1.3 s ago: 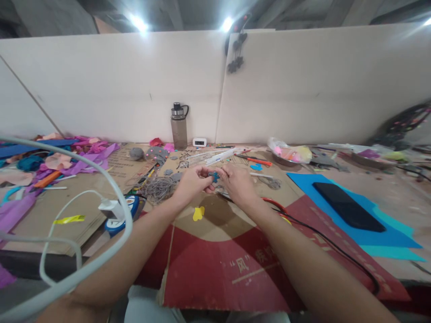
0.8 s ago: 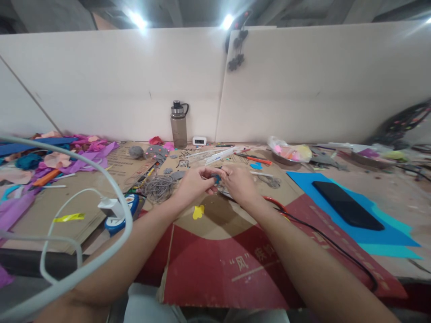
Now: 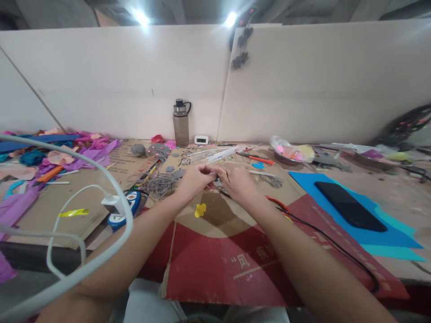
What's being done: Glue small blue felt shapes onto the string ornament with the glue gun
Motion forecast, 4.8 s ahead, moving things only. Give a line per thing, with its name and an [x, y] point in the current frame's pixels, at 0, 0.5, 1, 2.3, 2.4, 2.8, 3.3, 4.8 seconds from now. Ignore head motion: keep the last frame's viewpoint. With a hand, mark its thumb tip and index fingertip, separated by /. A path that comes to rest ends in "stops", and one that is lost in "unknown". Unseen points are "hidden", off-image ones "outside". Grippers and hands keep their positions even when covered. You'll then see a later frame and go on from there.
right hand: [215, 167]/[217, 178] [223, 167]/[223, 173] [223, 168]/[223, 174] [220, 170]/[223, 177] [222, 167]/[220, 175] [222, 171]/[224, 175] [221, 174]/[220, 166] [225, 172]/[223, 170]

